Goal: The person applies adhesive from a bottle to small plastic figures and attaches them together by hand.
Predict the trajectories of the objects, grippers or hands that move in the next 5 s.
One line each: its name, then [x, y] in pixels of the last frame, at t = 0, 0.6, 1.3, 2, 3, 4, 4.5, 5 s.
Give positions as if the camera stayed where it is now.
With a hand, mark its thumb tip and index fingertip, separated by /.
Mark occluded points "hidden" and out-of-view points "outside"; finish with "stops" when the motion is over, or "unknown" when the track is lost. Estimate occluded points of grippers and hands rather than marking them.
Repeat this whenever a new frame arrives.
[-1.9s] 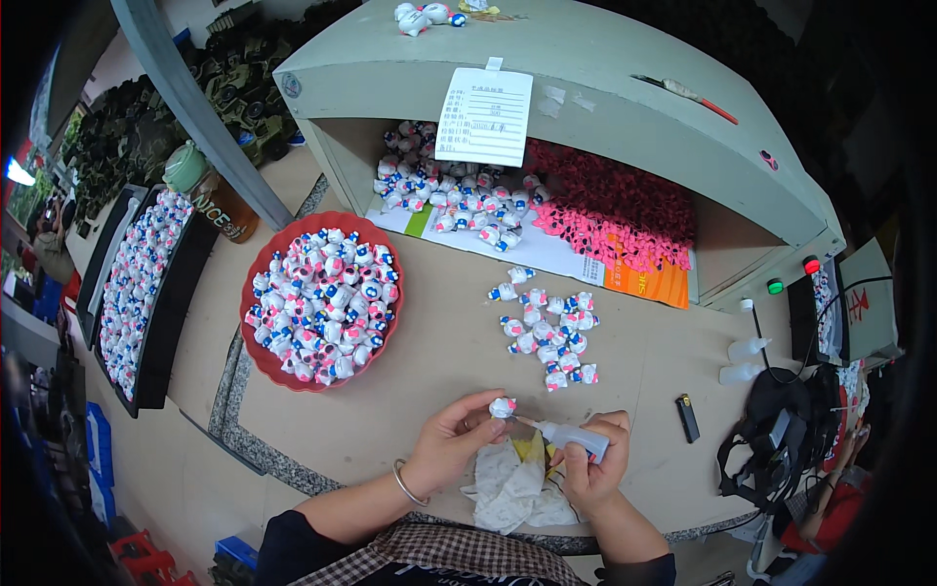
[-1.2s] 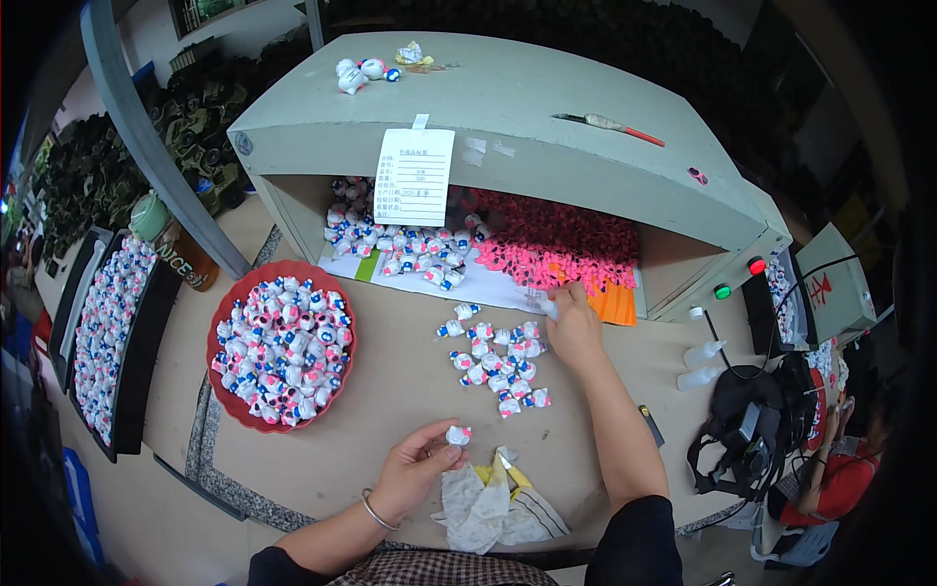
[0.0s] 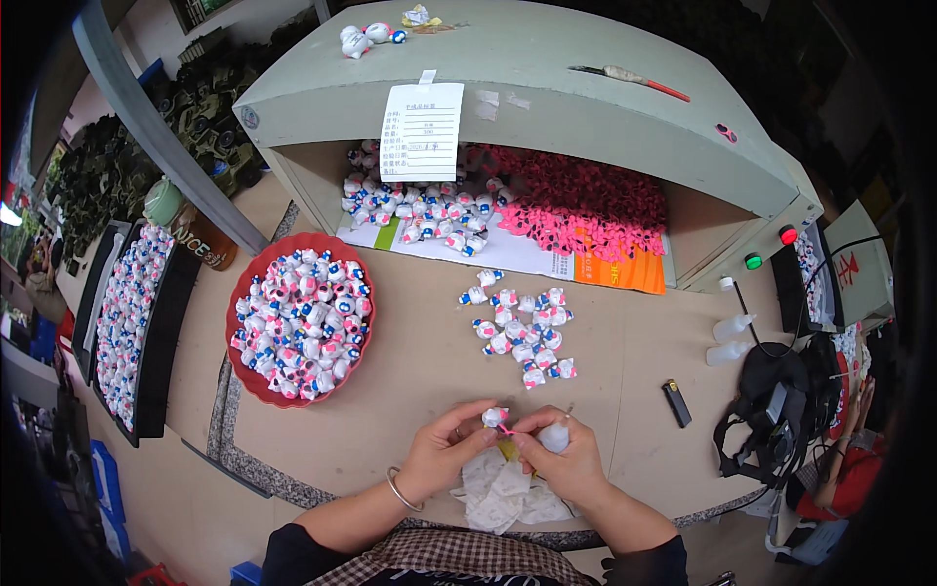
clear plastic glue bottle: [555, 435] [539, 425] [535, 431] [577, 396] [539, 426] [560, 419] stops
white and blue cat figure: [489, 277] [489, 277] [489, 277] [493, 276] [503, 427] [478, 401] stops
white and blue cat figure: [473, 294] [473, 294] [473, 294] hidden hidden [452, 441] stops
left hand: [490, 436]/[493, 402] [486, 435]/[495, 409] [487, 431]/[498, 405] [477, 308]/[491, 277] [500, 436]/[507, 419] [470, 412]/[478, 387] stops
right hand: [516, 438]/[517, 433] [504, 429]/[508, 413] [505, 434]/[508, 417] [560, 402]/[566, 370] [514, 432]/[517, 413] [557, 425]/[566, 406] stops

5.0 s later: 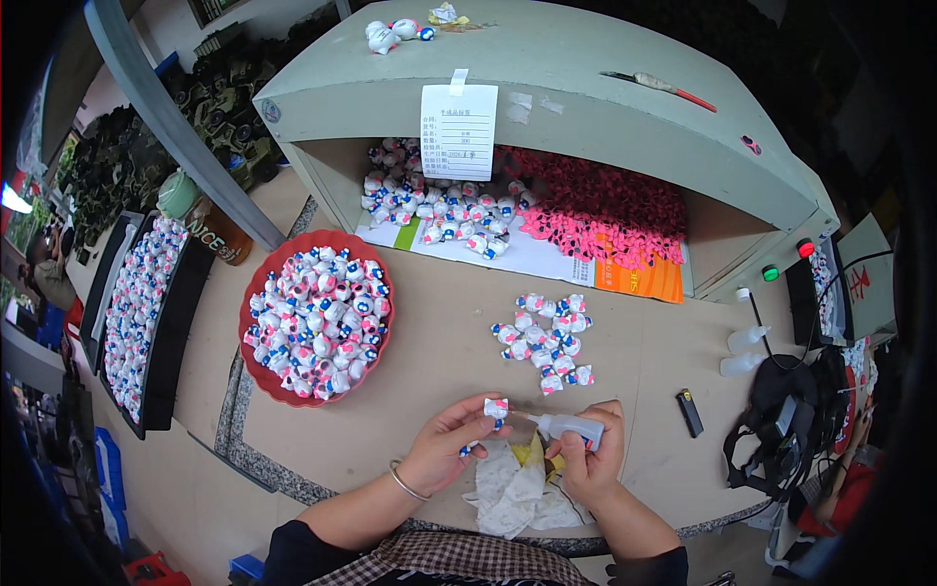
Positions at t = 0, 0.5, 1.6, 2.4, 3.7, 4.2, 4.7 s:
clear plastic glue bottle: [571, 429] [567, 430] [569, 432] [573, 434] [598, 251] [602, 296] [607, 414]
white and blue cat figure: [468, 447] [469, 445] hidden [467, 428] hidden hidden hidden
right hand: [567, 432]/[579, 418] [564, 436]/[575, 422] [564, 436]/[574, 423] [565, 439]/[579, 425] [595, 258]/[591, 238] [606, 294]/[604, 279] [569, 417]/[569, 406]

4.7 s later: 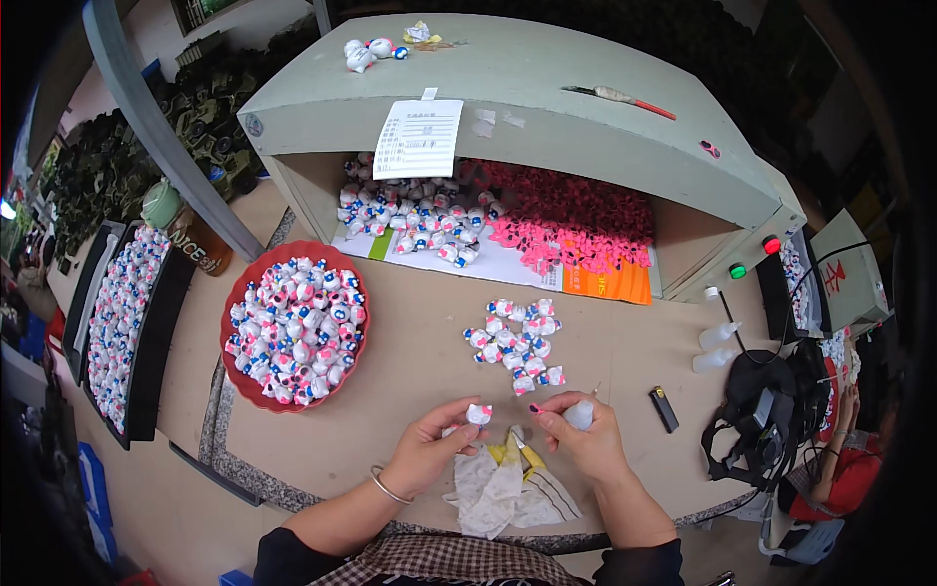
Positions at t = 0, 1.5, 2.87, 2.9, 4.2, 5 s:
clear plastic glue bottle: [580, 413] [524, 432] [526, 440] [527, 438] [546, 430] [539, 433]
small pink plastic bow: [534, 409] [490, 429] hidden hidden hidden hidden
right hand: [542, 417]/[542, 407] [492, 435]/[496, 423] [514, 447]/[521, 410] [515, 446]/[520, 409] [543, 435]/[553, 422] [530, 440]/[546, 424]

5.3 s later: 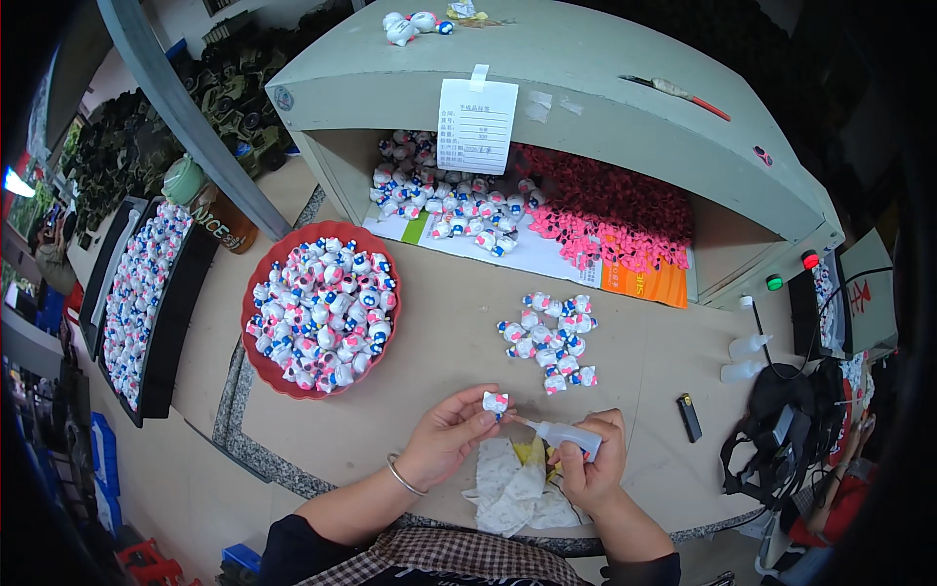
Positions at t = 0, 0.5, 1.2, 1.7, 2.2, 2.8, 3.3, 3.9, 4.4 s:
clear plastic glue bottle: [571, 437] [576, 436] [570, 439] [624, 382] [576, 272] [601, 421] [557, 426] [548, 430] [549, 419]
white and blue cat figure: [495, 403] [503, 408] [499, 406] [501, 410] [498, 407] [506, 409] [510, 417] [507, 420] [508, 410]
small pink plastic bow: hidden hidden hidden hidden hidden [550, 416] [513, 424] [513, 424] [515, 415]
left hand: [487, 415]/[496, 387] [496, 425]/[502, 392] [496, 426]/[498, 391] [497, 427]/[499, 394] [495, 425]/[497, 392] [500, 428]/[505, 392] [503, 434]/[512, 402] [494, 427]/[509, 405] [500, 421]/[512, 396]
right hand: [559, 443]/[578, 429] [566, 442]/[581, 429] [561, 444]/[578, 432] [613, 387]/[625, 371] [584, 280]/[582, 264] [565, 417]/[566, 412] [521, 425]/[529, 421] [514, 431]/[523, 415] [513, 423]/[520, 412]

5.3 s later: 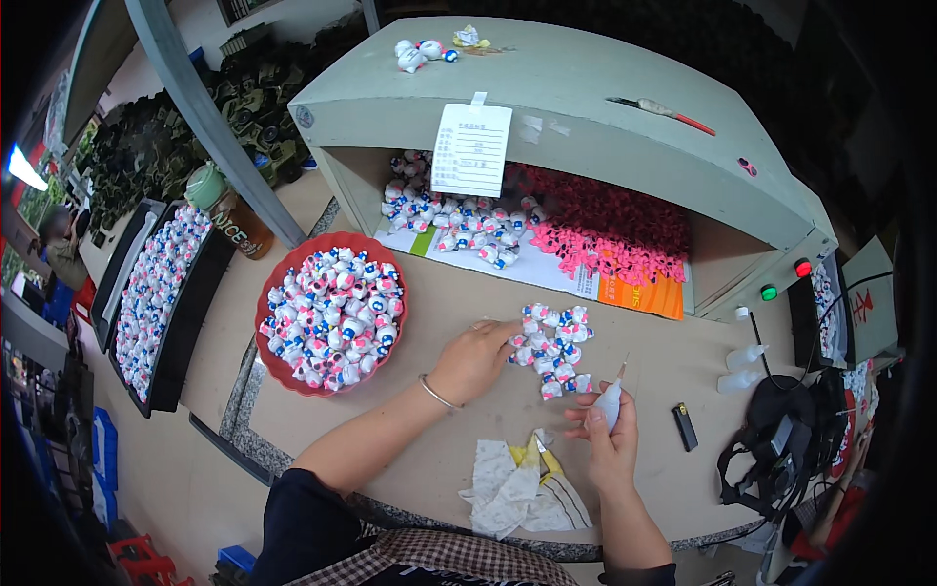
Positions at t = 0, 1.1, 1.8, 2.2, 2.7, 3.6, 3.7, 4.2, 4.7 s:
clear plastic glue bottle: [606, 406] [566, 434] [570, 434] [561, 434] [562, 437] stops
white and blue cat figure: [515, 340] [494, 409] stops
left hand: [508, 349]/[517, 327] [488, 422]/[497, 392] [486, 420]/[496, 394] [486, 421]/[498, 396] [484, 420]/[494, 396] [494, 430]/[499, 399] stops
right hand: [594, 409]/[602, 384] [568, 439]/[573, 423] [568, 438]/[577, 426] [562, 438]/[571, 426] [557, 441]/[570, 431] stops

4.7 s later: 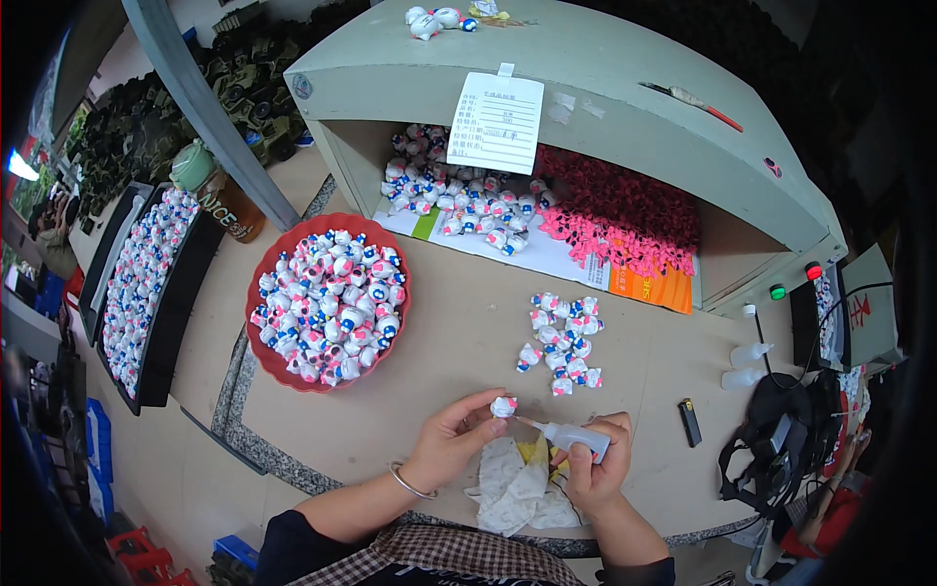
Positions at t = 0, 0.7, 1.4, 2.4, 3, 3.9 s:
clear plastic glue bottle: [577, 438] [595, 260] [587, 420] [560, 426] [556, 435] [636, 384]
white and blue cat figure: [504, 406] [505, 404] [520, 429] [514, 420] [518, 422] hidden
small pink plastic bow: hidden hidden [541, 415] [517, 426] [524, 428] hidden
left hand: [499, 425]/[501, 392] [499, 421]/[504, 391] [508, 444]/[523, 414] [503, 437]/[516, 410] [506, 432]/[521, 408] [503, 314]/[502, 276]
right hand: [572, 442]/[585, 433] [589, 263]/[598, 260] [550, 423]/[554, 414] [524, 433]/[534, 419] [524, 436]/[530, 420] [616, 384]/[620, 368]

